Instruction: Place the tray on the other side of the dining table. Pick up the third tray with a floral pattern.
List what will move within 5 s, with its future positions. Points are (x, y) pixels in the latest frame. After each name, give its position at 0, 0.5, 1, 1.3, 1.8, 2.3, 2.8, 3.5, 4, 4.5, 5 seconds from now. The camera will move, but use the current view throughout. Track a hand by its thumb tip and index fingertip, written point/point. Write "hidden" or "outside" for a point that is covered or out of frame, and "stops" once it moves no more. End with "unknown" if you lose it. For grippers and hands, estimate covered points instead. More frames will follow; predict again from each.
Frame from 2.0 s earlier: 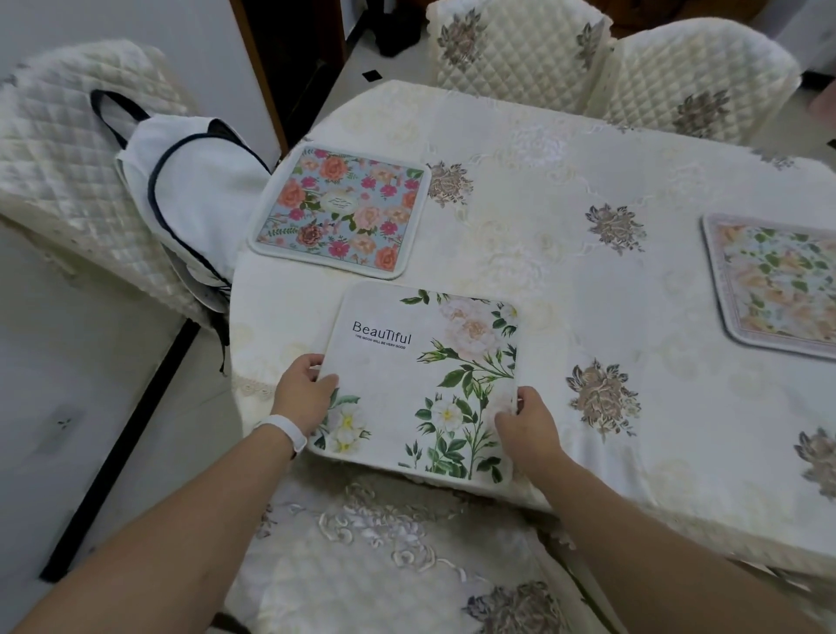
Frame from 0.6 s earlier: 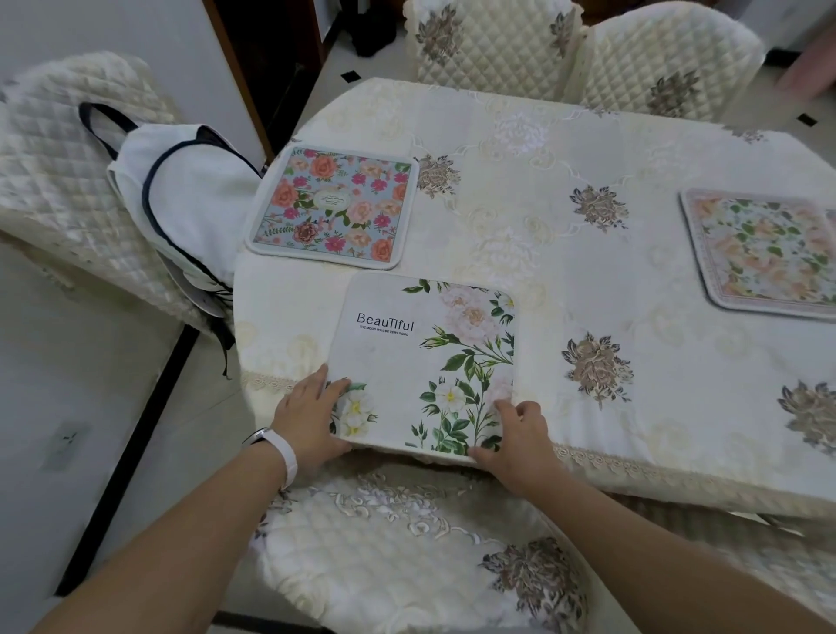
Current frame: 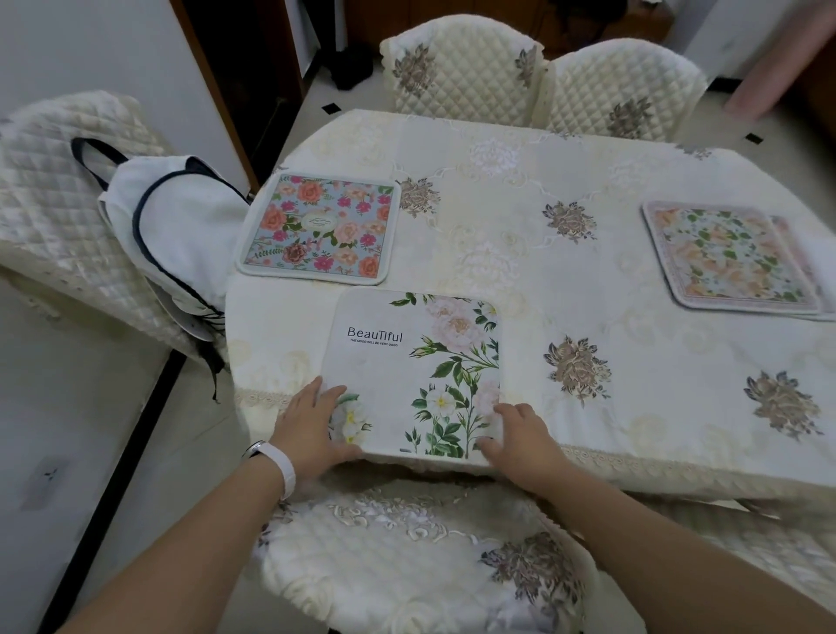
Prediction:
left hand: (362, 446)/(343, 387) (471, 356)/(469, 336) (723, 398)/(686, 369) outside/(792, 382) outside/(814, 386) outside outside outside outside/(804, 249) (787, 283)/(751, 288) (799, 285)/(767, 300)
right hand: (478, 436)/(496, 403) (617, 378)/(612, 364) outside/(823, 376) outside outside outside outside outside outside (832, 198)/(799, 192) (767, 205)/(734, 204)

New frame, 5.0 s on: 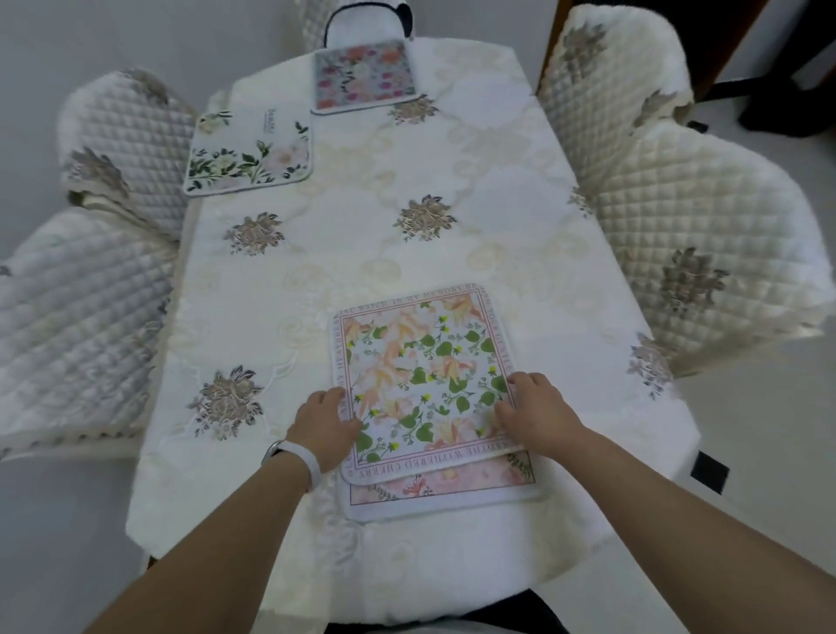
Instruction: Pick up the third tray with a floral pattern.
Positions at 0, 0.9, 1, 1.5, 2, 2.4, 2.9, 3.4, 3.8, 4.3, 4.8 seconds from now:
tray with peach flowers, green leaves and lettered border: (425, 379) (430, 379) (429, 377) (471, 366) (638, 405) outside outside outside outside outside outside
left hand: (357, 419)/(342, 391) (360, 416)/(341, 379) (359, 414)/(340, 380) (392, 384)/(379, 345) (538, 389)/(535, 339) (781, 439)/(794, 385) outside outside outside outside outside
right hand: (499, 401)/(510, 379) (520, 387)/(518, 381) (523, 387)/(518, 381) (576, 398)/(570, 393) (781, 506)/(778, 493) outside outside outside outside outside outside

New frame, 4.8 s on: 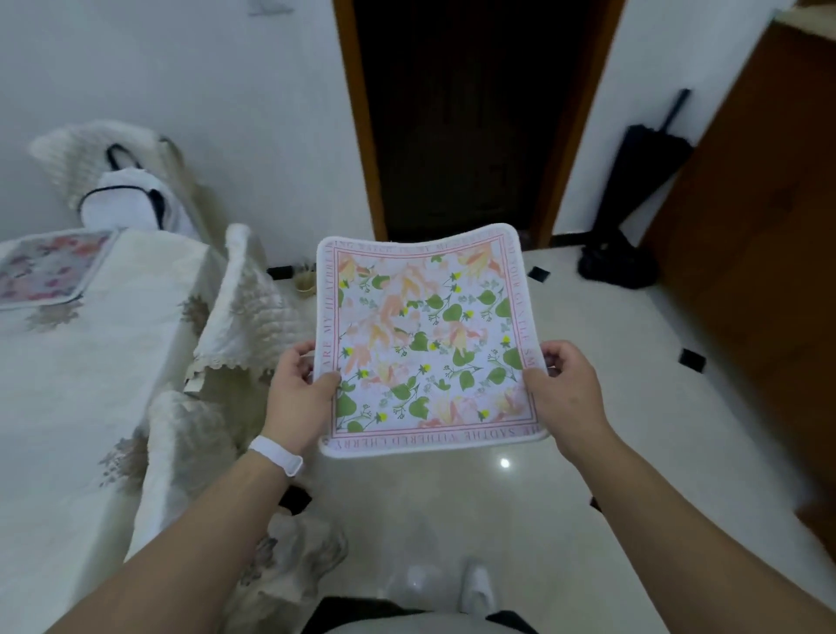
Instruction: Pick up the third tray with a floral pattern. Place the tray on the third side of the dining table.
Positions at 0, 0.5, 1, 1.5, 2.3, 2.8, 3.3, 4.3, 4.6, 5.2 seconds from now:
tray with peach flowers, green leaves and lettered border: (426, 341) (300, 312) (237, 261) (148, 285) (98, 348) (138, 362) (146, 365) (144, 361) stops
left hand: (336, 372)/(326, 346) (213, 361)/(191, 341) (152, 287)/(129, 271) (58, 310)/(31, 304) (41, 336)/(13, 339) (88, 361)/(65, 367) (101, 369)/(81, 381) (167, 360)/(122, 376) stops
right hand: (532, 373)/(528, 356) (391, 289)/(383, 279) (285, 216)/(276, 207) (180, 215)/(167, 207) (115, 252)/(109, 251) (147, 276)/(141, 277) (155, 280)/(149, 280) (187, 291)/(163, 286) stops

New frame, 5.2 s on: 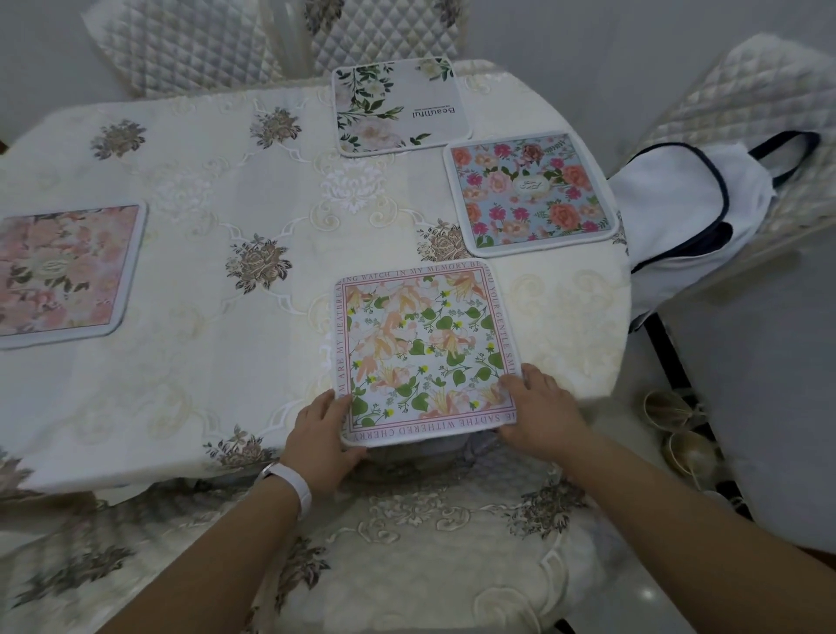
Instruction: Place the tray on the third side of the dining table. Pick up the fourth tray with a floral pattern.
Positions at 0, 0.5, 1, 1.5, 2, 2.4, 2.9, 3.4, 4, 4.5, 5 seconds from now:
left hand: (367, 447)/(347, 393) (304, 463)/(290, 428) outside outside outside outside outside outside outside outside outside
right hand: (498, 424)/(502, 382) (411, 405)/(403, 382) (162, 557)/(170, 524) outside outside outside outside outside outside outside outside/(1, 330)

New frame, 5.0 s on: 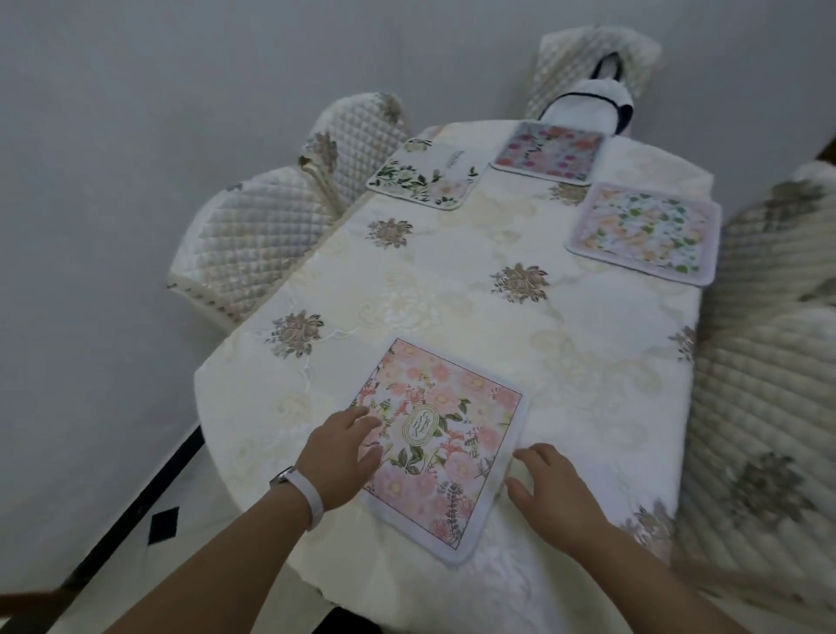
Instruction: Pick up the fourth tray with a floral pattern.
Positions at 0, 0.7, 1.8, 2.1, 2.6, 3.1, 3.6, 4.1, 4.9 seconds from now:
pink floral tray: (431, 438) (418, 437) (444, 445) (473, 460) (685, 616) outside outside outside outside
left hand: (380, 445)/(378, 423) (349, 402)/(349, 387) (366, 400)/(361, 397) (390, 407)/(389, 403) (556, 526)/(567, 513) outside outside outside outside
right hand: (509, 475)/(514, 449) (466, 466)/(493, 451) (501, 508)/(496, 496) (539, 543)/(536, 525) outside outside outside outside outside

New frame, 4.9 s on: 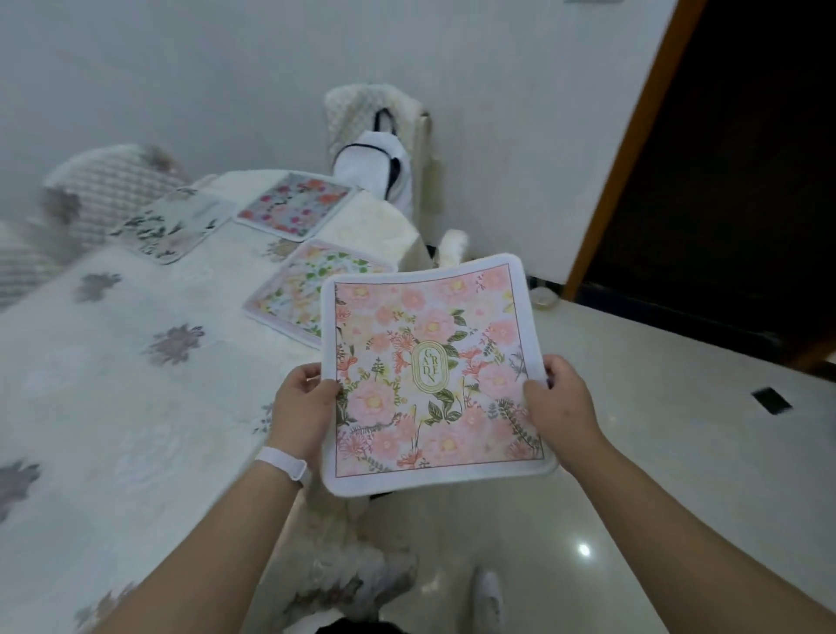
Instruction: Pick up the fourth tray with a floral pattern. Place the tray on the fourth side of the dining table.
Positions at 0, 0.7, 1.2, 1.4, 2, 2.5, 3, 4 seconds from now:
pink floral tray: (432, 374) (180, 451) (123, 459) (131, 456) (154, 462) (157, 462) (157, 463) (150, 464)
left hand: (336, 384)/(335, 372) (64, 558)/(63, 545) (25, 552)/(24, 541) (41, 545)/(39, 537) (74, 540)/(70, 536) (90, 542)/(75, 543) (156, 569)/(116, 557) (145, 573)/(123, 570)
right hand: (531, 384)/(521, 375) (271, 380)/(256, 380) (203, 385)/(194, 385) (206, 386)/(199, 387) (217, 398)/(213, 397) (230, 414)/(232, 392) (256, 450)/(236, 416) (255, 442)/(243, 420)

